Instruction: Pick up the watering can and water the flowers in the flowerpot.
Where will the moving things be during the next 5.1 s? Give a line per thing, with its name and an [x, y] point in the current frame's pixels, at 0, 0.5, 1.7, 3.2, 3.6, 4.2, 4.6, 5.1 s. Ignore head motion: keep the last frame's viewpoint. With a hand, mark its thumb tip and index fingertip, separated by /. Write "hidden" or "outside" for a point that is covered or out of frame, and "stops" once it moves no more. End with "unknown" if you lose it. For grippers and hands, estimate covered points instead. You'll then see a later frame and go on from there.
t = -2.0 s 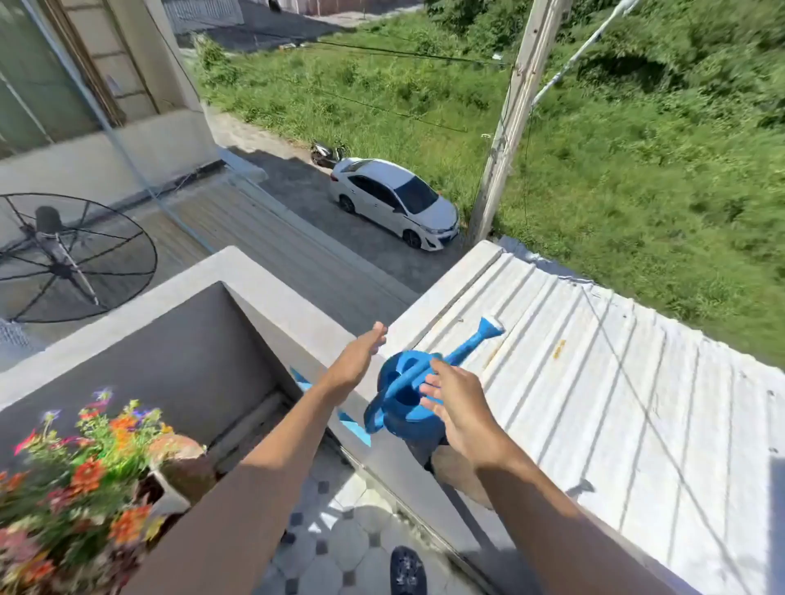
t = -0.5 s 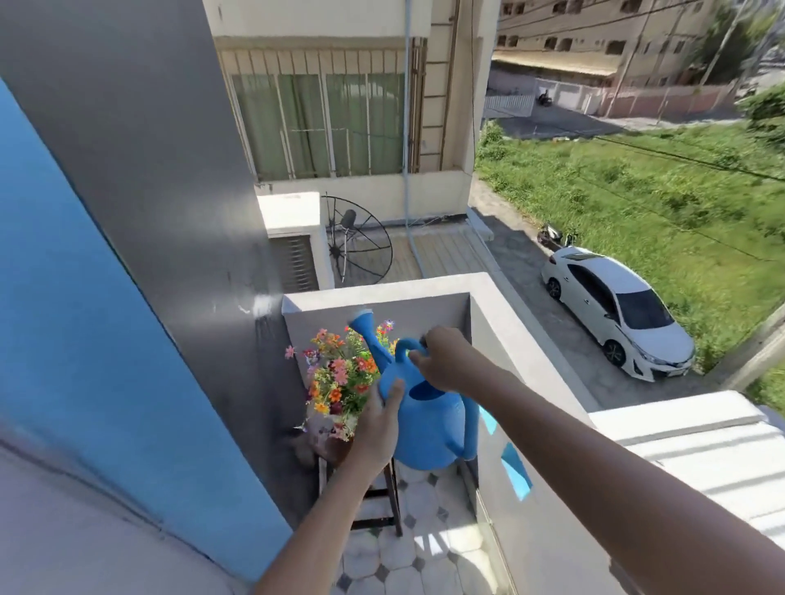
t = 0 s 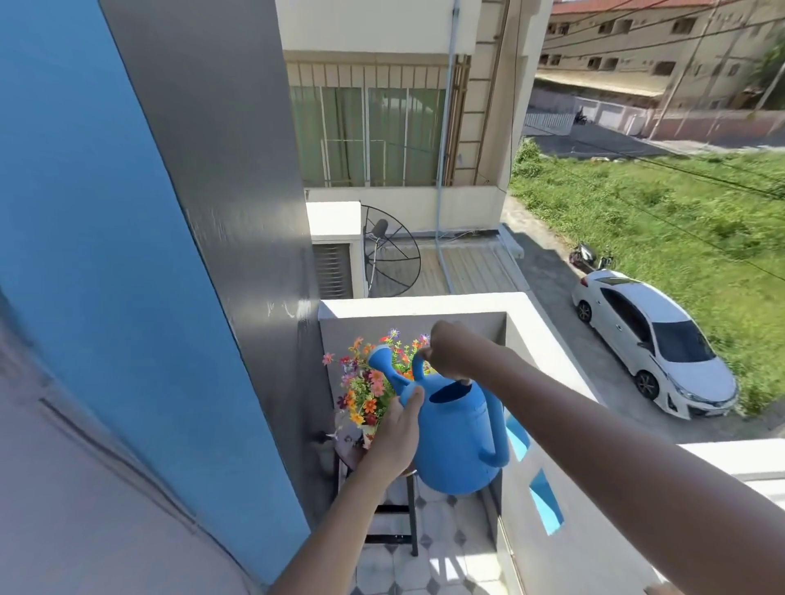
blue watering can: [454, 432] [466, 422] [454, 423] [491, 452] [451, 442] [512, 431] [499, 433] [474, 487]
left hand: [422, 383]/[436, 402] [433, 367]/[443, 398] [423, 366]/[427, 399] [459, 390]/[466, 413] [418, 384]/[431, 409] [479, 369]/[486, 404] [471, 373]/[474, 402] [440, 421]/[449, 451]
right hand: [434, 352]/[439, 345] [434, 336]/[449, 331] [428, 340]/[438, 345] [470, 362]/[480, 367] [423, 354]/[441, 355] [485, 338]/[506, 346] [476, 344]/[483, 341] [440, 384]/[460, 391]

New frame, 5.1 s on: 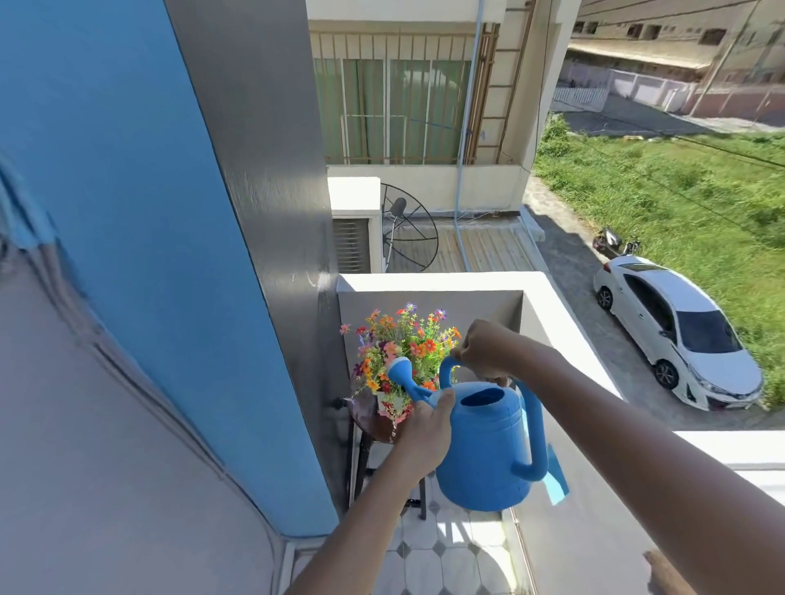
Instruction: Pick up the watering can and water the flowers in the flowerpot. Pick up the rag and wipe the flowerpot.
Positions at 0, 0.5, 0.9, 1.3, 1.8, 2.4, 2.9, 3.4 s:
blue watering can: [482, 444] [531, 451] [556, 414] [629, 403] [699, 442] [700, 445] [723, 454] [723, 454]
brown rag: [665, 574] [665, 574] [665, 574] [665, 574] [665, 574] [665, 574] [665, 574] outside
left hand: [453, 384]/[460, 414] [510, 389]/[504, 410] [546, 383]/[533, 378] [605, 388]/[605, 396] [676, 417]/[681, 426] [674, 421]/[677, 428] [745, 406]/[733, 401] [715, 584]/[688, 551]
right hand: [454, 351]/[473, 358] [530, 394]/[539, 357] [578, 362]/[570, 388] [650, 385]/[638, 396] [709, 431]/[695, 439] [712, 435]/[696, 441] [769, 516]/[756, 511] outside

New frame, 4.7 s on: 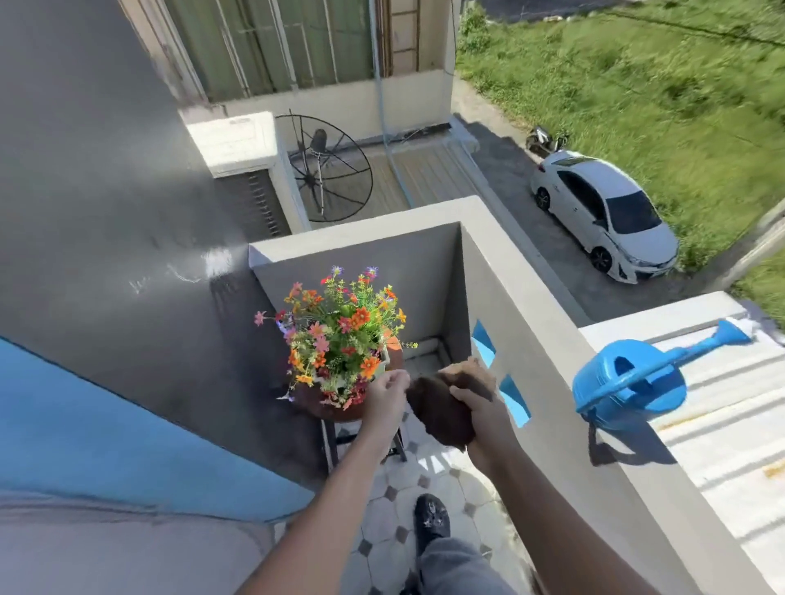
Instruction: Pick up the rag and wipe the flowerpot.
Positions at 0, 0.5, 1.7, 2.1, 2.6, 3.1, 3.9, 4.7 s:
white flowerpot with colorful flowers: [341, 341] [341, 335] [296, 240] [273, 225] [259, 215] [270, 221] [235, 178] [310, 162]
brown rag: [446, 402] [454, 360] [378, 246] [341, 270] [373, 248] [366, 229] [333, 234] [407, 191]
left hand: [405, 376]/[412, 375] [378, 358]/[393, 362] [324, 297]/[318, 301] [308, 281]/[304, 285] [299, 270]/[292, 275] [306, 282]/[305, 285] [281, 241]/[265, 240] [339, 232]/[338, 237]
right hand: [446, 395]/[453, 382] [454, 351]/[459, 349] [379, 226]/[376, 236] [327, 281]/[320, 271] [365, 259]/[362, 274] [359, 225]/[354, 233] [327, 274]/[312, 253] [411, 201]/[412, 183]

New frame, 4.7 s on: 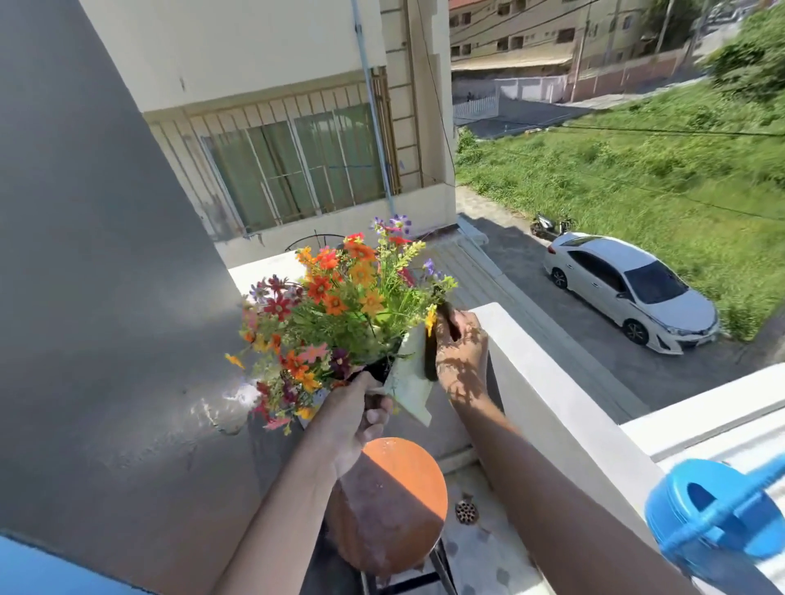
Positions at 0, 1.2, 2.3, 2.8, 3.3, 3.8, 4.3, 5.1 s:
white flowerpot with colorful flowers: [351, 325] [344, 297] [365, 306] [363, 300] [361, 294] [365, 306] [344, 298] [361, 297]
brown rag: [439, 334] [424, 322] [457, 342] [436, 358] [415, 375] [436, 332] [410, 349] [436, 294]
left hand: [379, 385]/[379, 392] [369, 353]/[364, 357] [332, 351]/[329, 349] [330, 340]/[342, 365] [388, 336]/[399, 365] [369, 355]/[385, 366] [349, 356]/[354, 356] [377, 364]/[391, 368]
right hand: [444, 344]/[443, 325] [435, 343]/[430, 338] [439, 296]/[430, 307] unknown

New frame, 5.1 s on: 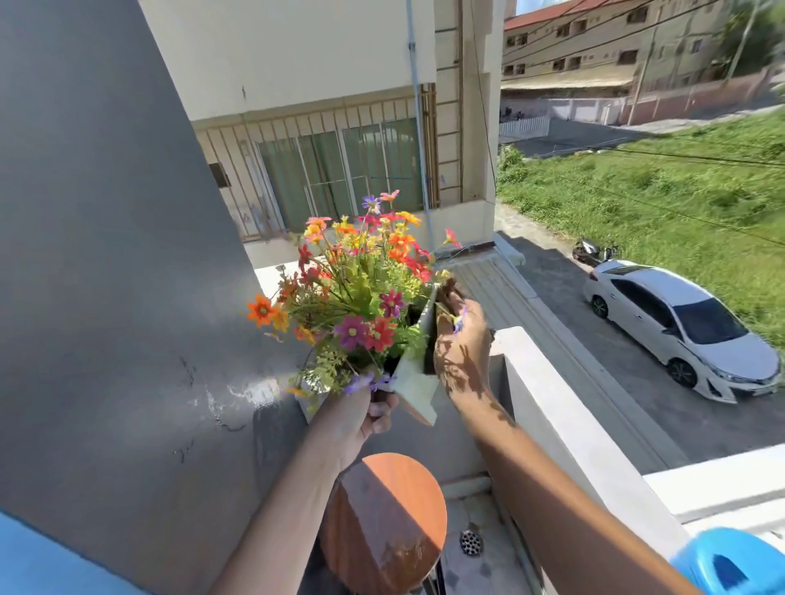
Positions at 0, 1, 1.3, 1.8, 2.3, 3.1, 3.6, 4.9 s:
white flowerpot with colorful flowers: [365, 309] [362, 311] [341, 294] [341, 293] [371, 301] [402, 312] [367, 317] [312, 324]
brown rag: [444, 313] [445, 298] [425, 317] [411, 324] [458, 339] [443, 375] [405, 381] [397, 362]
left hand: [375, 378]/[387, 384] [374, 376]/[383, 378] [361, 354]/[373, 352] [364, 361]/[373, 358] [331, 344]/[328, 359] [390, 375]/[396, 388] [372, 365]/[382, 380] [315, 389]/[327, 396]
right hand: [447, 325]/[435, 334] [441, 279]/[443, 270] [406, 337]/[406, 322] [412, 303]/[412, 287] [437, 288]/[443, 306] [444, 339]/[452, 340] [392, 356]/[405, 348] [399, 350]/[396, 345]

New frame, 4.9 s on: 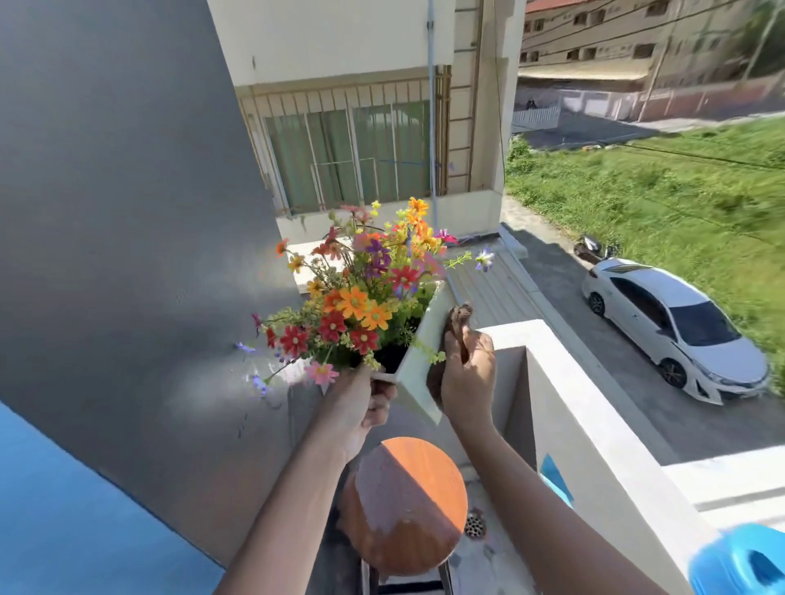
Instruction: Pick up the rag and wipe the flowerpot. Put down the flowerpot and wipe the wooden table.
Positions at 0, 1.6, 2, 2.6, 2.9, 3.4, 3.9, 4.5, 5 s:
white flowerpot with colorful flowers: [370, 307] [355, 344] [343, 351] [346, 357] [348, 357] [345, 356] [344, 363] [346, 367] [357, 372]
brown rag: [449, 350] [386, 466] [362, 526] [423, 452] [368, 529] [404, 439] [364, 459] [376, 509] [369, 539]
left hand: [369, 373]/[387, 380] [349, 391]/[360, 391] [340, 389]/[351, 391] [343, 389]/[353, 391] [345, 387]/[355, 389] [345, 379]/[356, 383] [344, 382]/[353, 387] [347, 386]/[357, 393] [355, 397]/[367, 404]
right hand: [452, 338]/[448, 332] [390, 465]/[386, 450] [369, 553]/[358, 534] [430, 465]/[429, 449] [383, 550]/[369, 530] [410, 452]/[401, 437] [377, 469]/[364, 459] [388, 518]/[373, 504] [387, 562]/[373, 541]

